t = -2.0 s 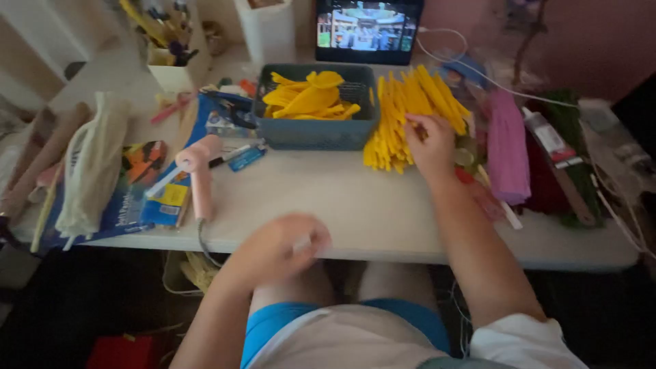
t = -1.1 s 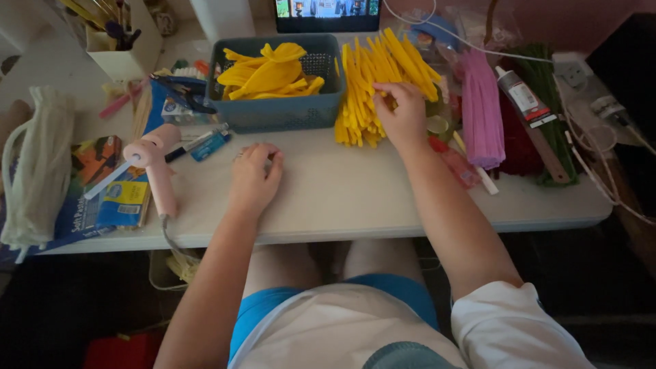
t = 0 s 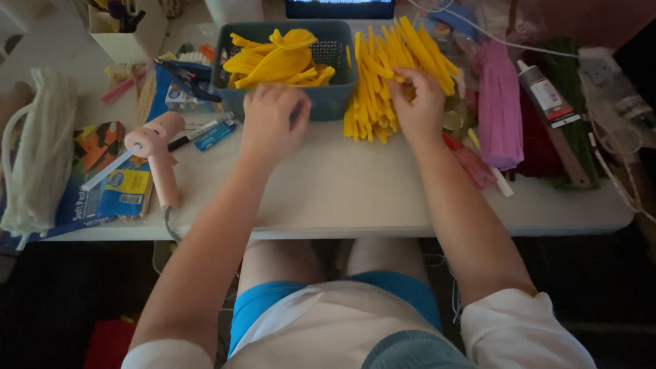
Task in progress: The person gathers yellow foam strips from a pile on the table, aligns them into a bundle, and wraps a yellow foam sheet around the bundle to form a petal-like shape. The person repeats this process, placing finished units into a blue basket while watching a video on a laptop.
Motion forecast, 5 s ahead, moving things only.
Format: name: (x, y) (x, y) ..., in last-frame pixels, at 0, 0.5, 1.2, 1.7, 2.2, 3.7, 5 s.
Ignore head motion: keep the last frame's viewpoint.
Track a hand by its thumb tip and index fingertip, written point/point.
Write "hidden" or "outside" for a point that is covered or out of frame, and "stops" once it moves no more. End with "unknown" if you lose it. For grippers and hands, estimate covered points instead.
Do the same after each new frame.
bunch of yellow pipe cleaner strips: (385, 72) (385, 57) (404, 39) (388, 65) (356, 66) (362, 61) (359, 61)
left hand: (305, 107)/(303, 106) (301, 73)/(294, 56) (324, 66)/(329, 37) (372, 70)/(387, 39) (359, 74)/(349, 60) (364, 73)/(355, 84) (350, 74)/(347, 78)
right hand: (393, 81)/(396, 70) (402, 71)/(403, 61) (426, 61)/(430, 53) (396, 78)/(400, 71) (387, 85)/(380, 73) (398, 84)/(409, 76) (395, 96)/(392, 91)

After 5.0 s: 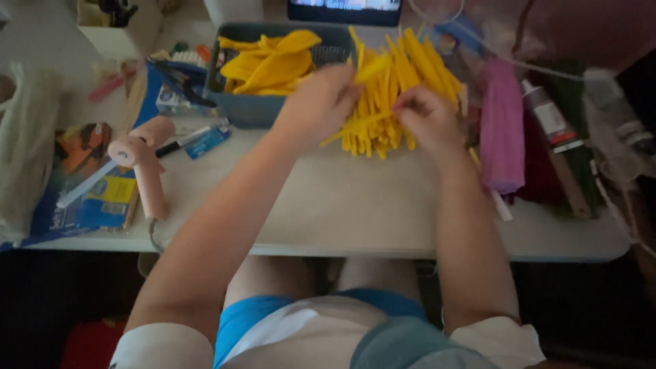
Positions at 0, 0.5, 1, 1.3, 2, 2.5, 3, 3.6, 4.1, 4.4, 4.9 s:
bunch of yellow pipe cleaner strips: (365, 76) (354, 98) (340, 100) (336, 99) (342, 97) (351, 112) (348, 122) (347, 126) (356, 122) (353, 121) (346, 124)
left hand: (355, 90)/(351, 93) (361, 103)/(360, 101) (359, 88)/(363, 82) (351, 80)/(355, 90) (359, 77)/(360, 89) (362, 101)/(369, 106) (363, 108)/(367, 119) (356, 107)/(364, 108) (363, 117)/(369, 117) (362, 115)/(367, 117) (356, 104)/(363, 106)
right hand: (399, 112)/(397, 107) (398, 92)/(402, 86) (396, 98)/(402, 98) (423, 88)/(430, 89) (350, 149)/(354, 137) (378, 101)/(374, 100) (442, 76)/(430, 90) (376, 111)/(382, 122) (382, 110)/(391, 126) (378, 111)/(389, 130) (381, 107)/(386, 124)

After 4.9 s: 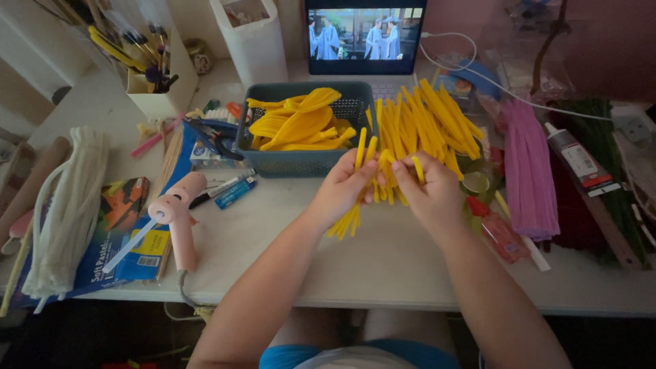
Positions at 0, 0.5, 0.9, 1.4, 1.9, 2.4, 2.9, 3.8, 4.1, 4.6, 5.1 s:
left hand: (371, 159)/(379, 159) (381, 176)/(383, 174) (380, 171)/(382, 171) (384, 174)/(383, 165) (379, 164)/(374, 171) (375, 164)/(370, 170) (375, 164)/(372, 170) (371, 158)/(370, 167) (367, 164)/(368, 169) (366, 169)/(368, 168) (368, 170)/(368, 168)
right hand: (396, 163)/(402, 178) (398, 167)/(404, 182) (394, 170)/(399, 178) (395, 166)/(397, 165) (390, 174)/(390, 176) (386, 174)/(390, 171) (387, 174)/(388, 174) (386, 168)/(388, 170) (388, 166)/(392, 161) stops

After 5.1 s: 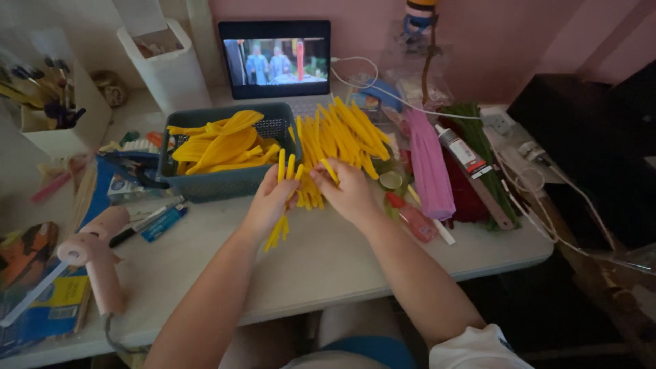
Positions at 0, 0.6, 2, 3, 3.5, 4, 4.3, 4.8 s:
bunch of yellow pipe cleaner strips: (289, 191) (292, 189) (295, 189) (290, 190) (294, 189) (290, 187) (295, 185) (307, 186)
right hand: (311, 176)/(314, 173) (320, 171)/(323, 167) (315, 179)/(322, 178) (309, 182)/(316, 185) (315, 185)/(328, 187) (314, 181)/(326, 190) (317, 174)/(331, 183) (321, 167)/(330, 174)

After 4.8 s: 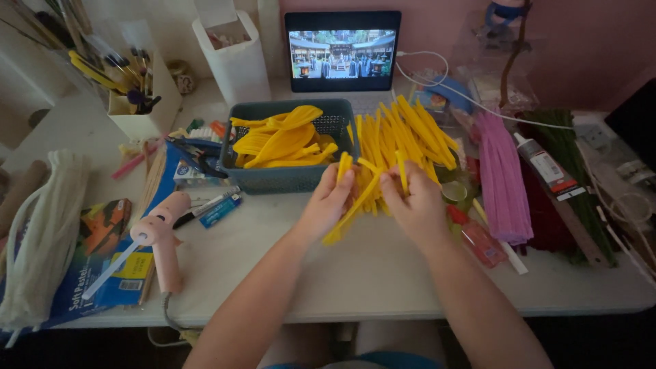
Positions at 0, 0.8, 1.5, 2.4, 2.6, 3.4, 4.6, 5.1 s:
bunch of yellow pipe cleaner strips: (362, 192) (364, 192) (368, 191) (369, 191) (371, 201) (359, 196) (380, 193) (401, 185)
left hand: (350, 171)/(360, 175) (350, 178)/(357, 174) (350, 174)/(363, 176) (356, 196)/(360, 170) (365, 195)/(370, 181) (362, 189)/(363, 187) (373, 196)/(379, 191) (372, 212)/(380, 213)
right hand: (380, 174)/(388, 181) (374, 184)/(384, 187) (380, 180)/(386, 186) (379, 191)/(384, 197) (378, 186)/(384, 190) (373, 187)/(373, 177) (374, 186)/(376, 180) (429, 146)/(428, 149)

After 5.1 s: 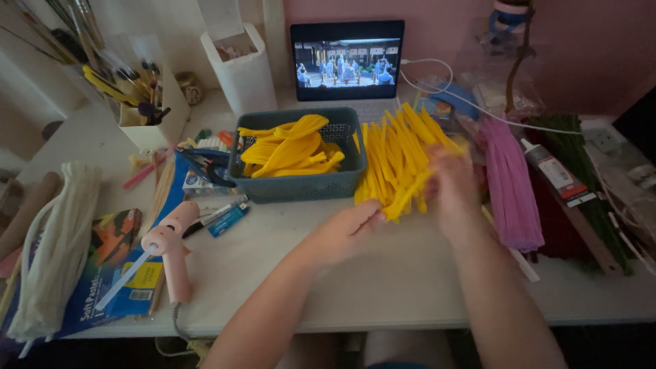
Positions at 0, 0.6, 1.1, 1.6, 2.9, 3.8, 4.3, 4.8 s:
bunch of yellow pipe cleaner strips: (408, 193) (396, 188) (396, 201) (402, 199) (397, 213) (393, 216) stops
left hand: (379, 220)/(387, 221) (374, 205)/(378, 206) (375, 213)/(383, 204) (385, 218)/(390, 218) (385, 237)/(403, 218) (387, 230)/(403, 230) (377, 202)/(404, 213) (385, 210)/(396, 215)
right hand: (436, 154)/(434, 157) (395, 175)/(398, 190) (400, 175)/(399, 190) (410, 176)/(405, 185) (411, 185)/(401, 189) (404, 193)/(396, 202) (397, 187)/(398, 203) (401, 189)/(401, 202)

